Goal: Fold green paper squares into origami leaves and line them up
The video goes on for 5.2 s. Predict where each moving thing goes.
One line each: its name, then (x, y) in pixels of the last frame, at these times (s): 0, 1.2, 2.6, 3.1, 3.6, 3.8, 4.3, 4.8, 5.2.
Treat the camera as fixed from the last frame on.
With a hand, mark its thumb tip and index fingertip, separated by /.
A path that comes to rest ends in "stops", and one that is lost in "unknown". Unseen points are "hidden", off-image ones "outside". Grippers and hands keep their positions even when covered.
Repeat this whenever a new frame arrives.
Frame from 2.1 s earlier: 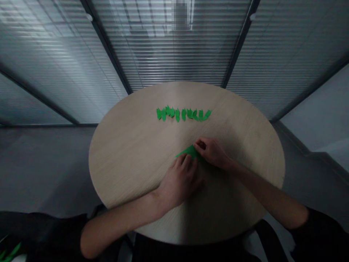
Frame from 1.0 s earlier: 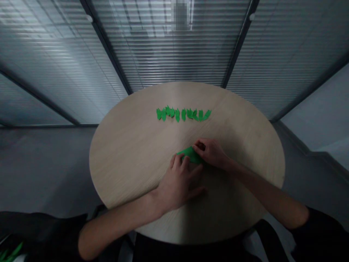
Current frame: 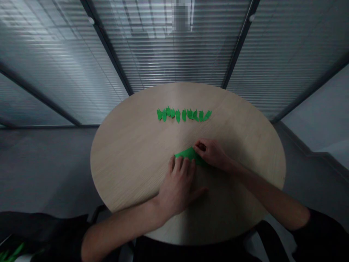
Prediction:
green folded paper sheet: (191, 155) (191, 155) (191, 154) (192, 148) (191, 152) (192, 151) (191, 146) stops
left hand: (207, 189)/(193, 162) (212, 198)/(206, 168) (193, 160)/(188, 150) (181, 142)/(176, 149) (189, 151)/(188, 152) (187, 148)/(185, 153) (184, 141)/(179, 149) stops
right hand: (194, 148)/(195, 150) (194, 148)/(195, 150) (193, 145)/(195, 149) (196, 139)/(198, 143) (194, 142)/(197, 146) (195, 141)/(198, 146) (196, 138)/(199, 142) (200, 133)/(203, 142) (198, 140)/(198, 140)

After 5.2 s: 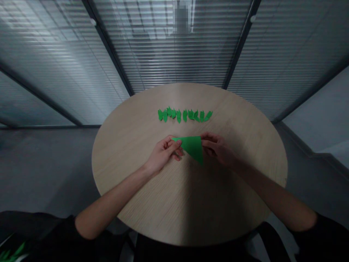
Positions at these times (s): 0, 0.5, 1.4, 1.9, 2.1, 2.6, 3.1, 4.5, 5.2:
green folded paper sheet: (193, 146) (192, 146) (194, 149) (193, 149) (193, 149) (193, 145) (191, 151) (187, 149) (190, 160)
left hand: (185, 141)/(179, 147) (185, 143)/(179, 146) (189, 147)/(185, 158) (192, 155)/(188, 164) (192, 154)/(187, 161) (198, 163)/(187, 141) (192, 159)/(187, 139) (178, 141)/(178, 143) (190, 152)/(188, 141)
right hand: (199, 140)/(199, 141) (196, 145)/(198, 138) (197, 143)/(200, 145) (196, 144)/(201, 149) (196, 144)/(201, 148) (191, 149)/(197, 148) (193, 152)/(196, 151) (202, 145)/(198, 142) (190, 155)/(190, 155)

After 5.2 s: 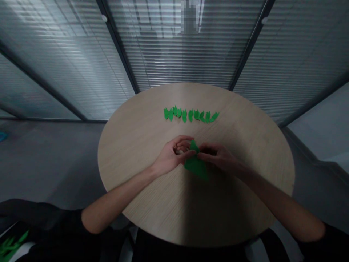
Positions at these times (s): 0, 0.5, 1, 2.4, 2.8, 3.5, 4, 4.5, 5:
green folded paper sheet: (196, 161) (196, 147) (195, 148) (192, 146) (192, 143) (193, 138) (192, 141) (194, 146) (194, 154)
left hand: (196, 152)/(194, 141) (196, 149)/(188, 139) (195, 151)/(190, 140) (191, 157)/(193, 151) (189, 151)/(191, 150) (191, 150)/(189, 148) (193, 149)/(181, 151) (195, 154)/(184, 145) (197, 150)/(192, 153)
right hand: (196, 155)/(195, 156) (199, 147)/(200, 143) (199, 146)/(200, 147) (200, 150)/(199, 149) (200, 153)/(198, 149) (202, 149)/(205, 147) (200, 152)/(207, 149) (199, 151)/(199, 146) (196, 153)/(199, 157)

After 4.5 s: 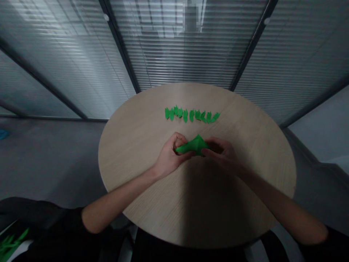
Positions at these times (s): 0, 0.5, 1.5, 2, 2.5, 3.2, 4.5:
green folded paper sheet: (195, 146) (194, 154) (195, 159) (195, 160) (195, 160) (195, 160) (199, 163)
left hand: (196, 154)/(185, 145) (197, 150)/(193, 154) (199, 152)/(195, 156) stops
right hand: (200, 151)/(200, 146) (197, 154)/(199, 157) (198, 153)/(200, 158) (198, 153)/(201, 159) (198, 153)/(201, 159) (198, 154)/(199, 158) (199, 150)/(199, 153)

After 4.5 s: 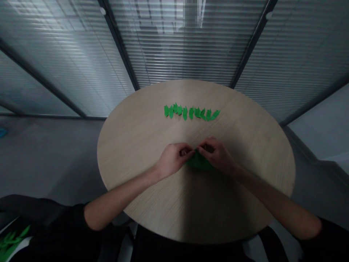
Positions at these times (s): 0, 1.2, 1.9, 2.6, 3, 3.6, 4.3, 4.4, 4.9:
green folded paper sheet: (198, 161) (196, 154) (195, 155) (195, 155) (198, 153) (200, 160) (199, 157) (199, 157) (196, 154)
left hand: (195, 152)/(193, 155) (201, 177)/(198, 169) (202, 184)/(198, 164) (202, 188)/(199, 166) (194, 159)/(189, 146) (200, 161)/(199, 149) (191, 159)/(192, 152) (195, 165)/(197, 159) (203, 178)/(202, 165)
right hand: (198, 148)/(199, 151) (198, 146)/(201, 150) (198, 146)/(200, 150) (199, 144)/(200, 148) (202, 142)/(203, 146) (198, 147)/(200, 151) stops

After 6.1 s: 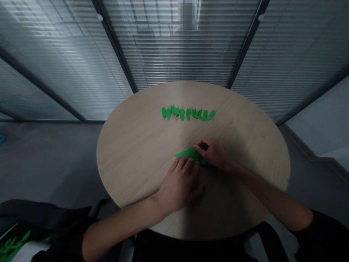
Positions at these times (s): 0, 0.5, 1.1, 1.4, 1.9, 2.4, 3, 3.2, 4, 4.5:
left hand: (203, 186)/(199, 168) (203, 187)/(199, 166) (203, 187)/(198, 166) (199, 180)/(197, 167) (190, 152)/(189, 159) (193, 155)/(192, 152) (194, 152)/(193, 156) (194, 152)/(193, 155) (193, 152)/(191, 156) (193, 152)/(191, 157)

